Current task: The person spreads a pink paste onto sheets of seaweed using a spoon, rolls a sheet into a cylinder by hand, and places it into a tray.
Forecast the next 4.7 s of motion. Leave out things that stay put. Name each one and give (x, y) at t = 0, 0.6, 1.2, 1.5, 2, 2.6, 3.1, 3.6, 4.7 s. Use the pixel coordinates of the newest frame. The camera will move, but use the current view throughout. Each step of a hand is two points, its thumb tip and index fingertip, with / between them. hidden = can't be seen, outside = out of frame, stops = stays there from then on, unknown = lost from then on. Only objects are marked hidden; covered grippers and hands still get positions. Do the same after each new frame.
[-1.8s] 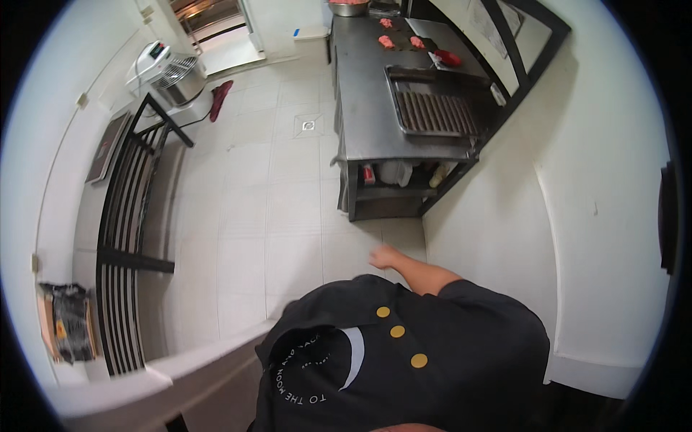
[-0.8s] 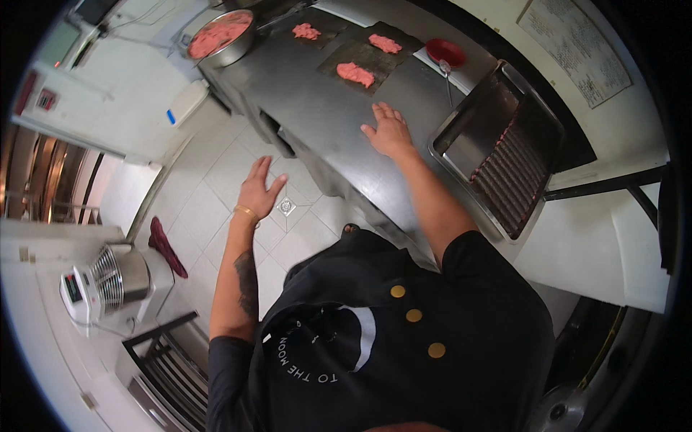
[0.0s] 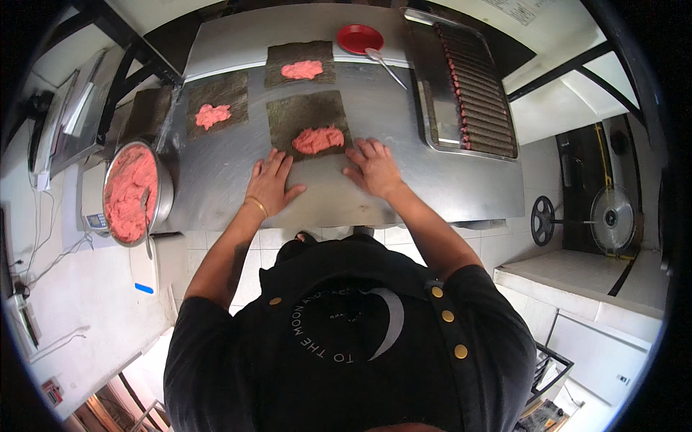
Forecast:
seaweed sheet with pink paste: (309, 124) (362, 172) (338, 182) (323, 189) (322, 193) (322, 194) (325, 194) (322, 186) (323, 187)
metal spoon: (385, 67) (385, 64) (393, 147) (362, 206) (378, 190) (363, 203) (361, 199) (345, 228) (362, 190)
left hand: (301, 188)/(288, 158) (310, 212)/(307, 189) (310, 207)/(319, 173) (318, 220)/(321, 184) (323, 212)/(326, 176) (326, 177)/(337, 154) (326, 178)/(340, 156) (323, 169)/(339, 150) (316, 193)/(322, 166)
right hand: (347, 173)/(350, 152) (387, 76)/(392, 65) (406, 157)/(401, 146) (383, 224)/(375, 206) (395, 206)/(389, 191) (386, 213)/(375, 204) (380, 206)/(371, 201) (367, 235)/(355, 227) (378, 197)/(369, 193)

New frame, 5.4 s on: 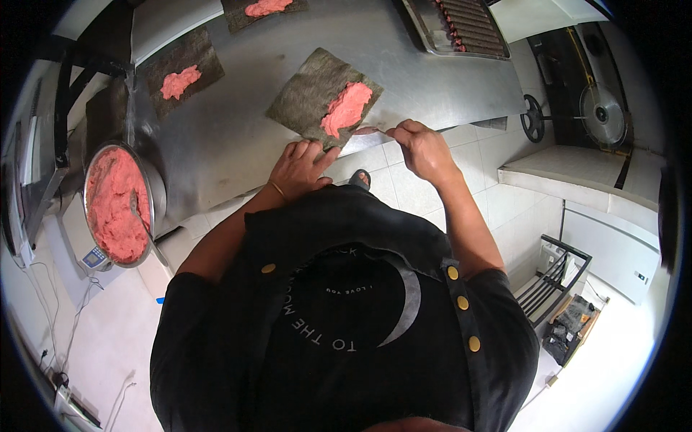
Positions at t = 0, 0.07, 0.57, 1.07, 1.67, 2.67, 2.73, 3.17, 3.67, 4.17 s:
seaweed sheet with pink paste: (324, 99) (325, 98) (323, 99) (323, 99) (322, 98) (324, 106) (324, 109) (327, 110) (324, 114) hidden
metal spoon: (381, 132) (377, 129) (368, 124) (372, 111) (370, 104) (386, 78) (384, 80) (362, 127) (385, 119) (370, 143)
left hand: (327, 180)/(334, 151) (324, 178)/(331, 149) (314, 168)/(322, 149) (314, 162)/(322, 149) (315, 161)/(321, 149) (324, 175)/(339, 163) (326, 171)/(342, 159) (317, 111)/(320, 85) (321, 123)/(317, 92) unknown
right hand: (404, 143)/(390, 132) (402, 140)/(388, 130) (391, 151)/(378, 130) (390, 137)/(379, 118) (391, 123)/(380, 106) (401, 96)/(392, 81) (399, 96)/(392, 84) (383, 129)/(378, 127) (405, 123)/(390, 119) (393, 142)/(380, 136)

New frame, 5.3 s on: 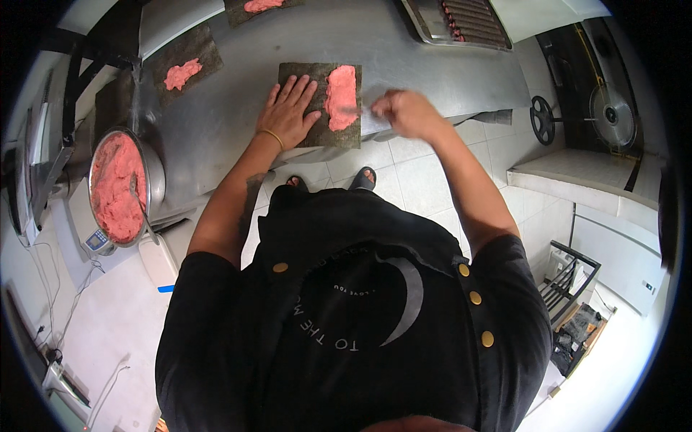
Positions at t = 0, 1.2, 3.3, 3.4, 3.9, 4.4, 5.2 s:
seaweed sheet with pink paste: hidden (318, 106) (328, 116) (326, 116) (327, 116) (328, 117) (294, 115)
metal spoon: (363, 109) (359, 105) (367, 119) (361, 120) (372, 116) (379, 116) (333, 99)
right hand: (386, 115)/(375, 111) (380, 105)/(372, 102) (382, 152)/(377, 127) (370, 158)/(368, 128) (371, 148)/(376, 119) (380, 143)/(381, 120) (350, 87)/(337, 88)

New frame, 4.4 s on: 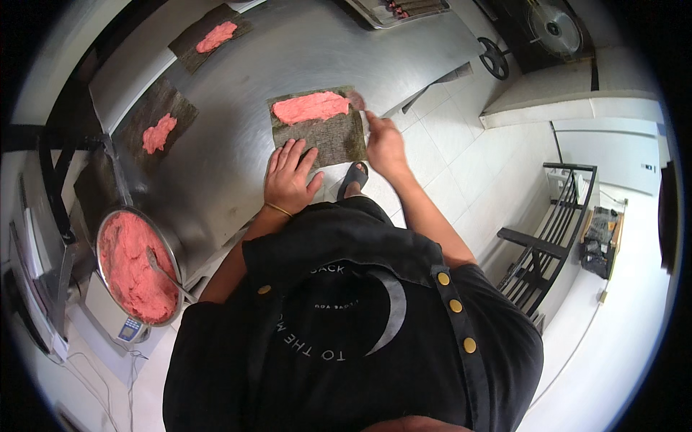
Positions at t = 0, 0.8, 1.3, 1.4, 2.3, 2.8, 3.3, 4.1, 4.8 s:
seaweed sheet with pink paste: (318, 126) (284, 136) (284, 135) (284, 135) hidden hidden hidden (284, 137) (283, 134)
metal spoon: (363, 109) (318, 108) (321, 109) (330, 121) (320, 116) (276, 96) (311, 107) (324, 88) (332, 117)
left hand: (320, 173)/(313, 151) (285, 159)/(258, 136) stops
right hand: (373, 133)/(366, 113) (330, 92)/(318, 97) (336, 89)/(324, 100) (341, 98)/(329, 109) (331, 93)/(321, 104) (286, 79)/(277, 87) (319, 88)/(309, 97) (347, 78)/(328, 80) (345, 103)/(333, 111)

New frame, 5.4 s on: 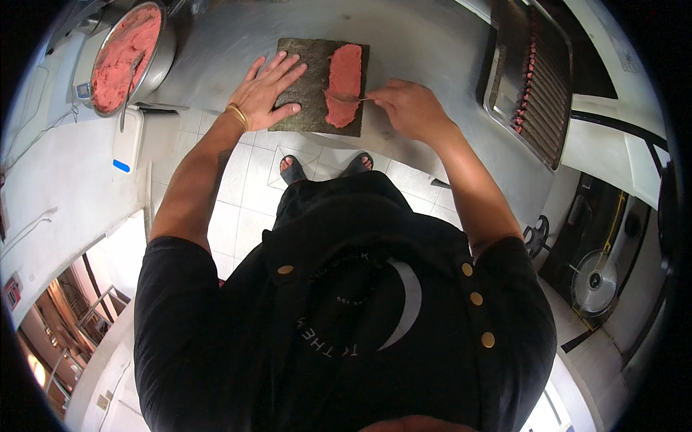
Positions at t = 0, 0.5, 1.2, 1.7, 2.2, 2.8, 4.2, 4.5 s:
metal spoon: (359, 99) (367, 86) (373, 102) (361, 68) (362, 70) (365, 105) (375, 91) (368, 111)
left hand: (297, 107)/(303, 64) (300, 109)/(307, 64) (298, 110)/(304, 64) (293, 111)/(299, 63) (298, 108)/(304, 63) (304, 107)/(309, 63) (361, 59)/(367, 65) (359, 56)/(365, 63)
right hand: (384, 109)/(369, 101) (388, 86)/(377, 83) (401, 106)/(385, 99) (384, 72)/(374, 69) (378, 71)/(368, 67) (383, 113)/(373, 109) (386, 108)/(380, 90) (383, 138)/(375, 113)

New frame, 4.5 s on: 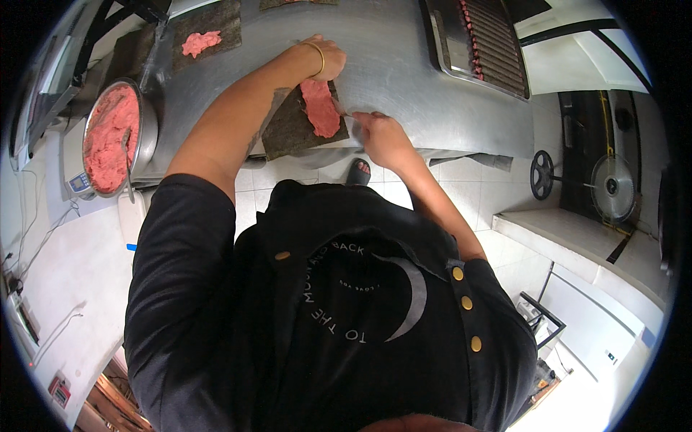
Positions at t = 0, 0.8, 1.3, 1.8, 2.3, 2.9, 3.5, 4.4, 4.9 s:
metal spoon: (347, 114) (352, 131) (354, 134) (363, 98) (344, 78) (371, 127) (356, 117) (359, 128) (349, 120)
left hand: (319, 72)/(327, 76) (272, 95)/(273, 84) (274, 115)/(273, 103) (282, 116)/(278, 96) (287, 122)/(283, 98) (287, 122)/(283, 98) (278, 125)/(274, 101) (284, 122)/(279, 99) (283, 122)/(279, 98)
right hand: (369, 132)/(353, 114) (379, 143)/(359, 130) (382, 136)/(362, 129) (386, 110)/(367, 103) (360, 86)/(348, 76) (397, 139)/(380, 127) (380, 122)/(365, 117) (384, 128)/(367, 120) (381, 120)/(359, 117)

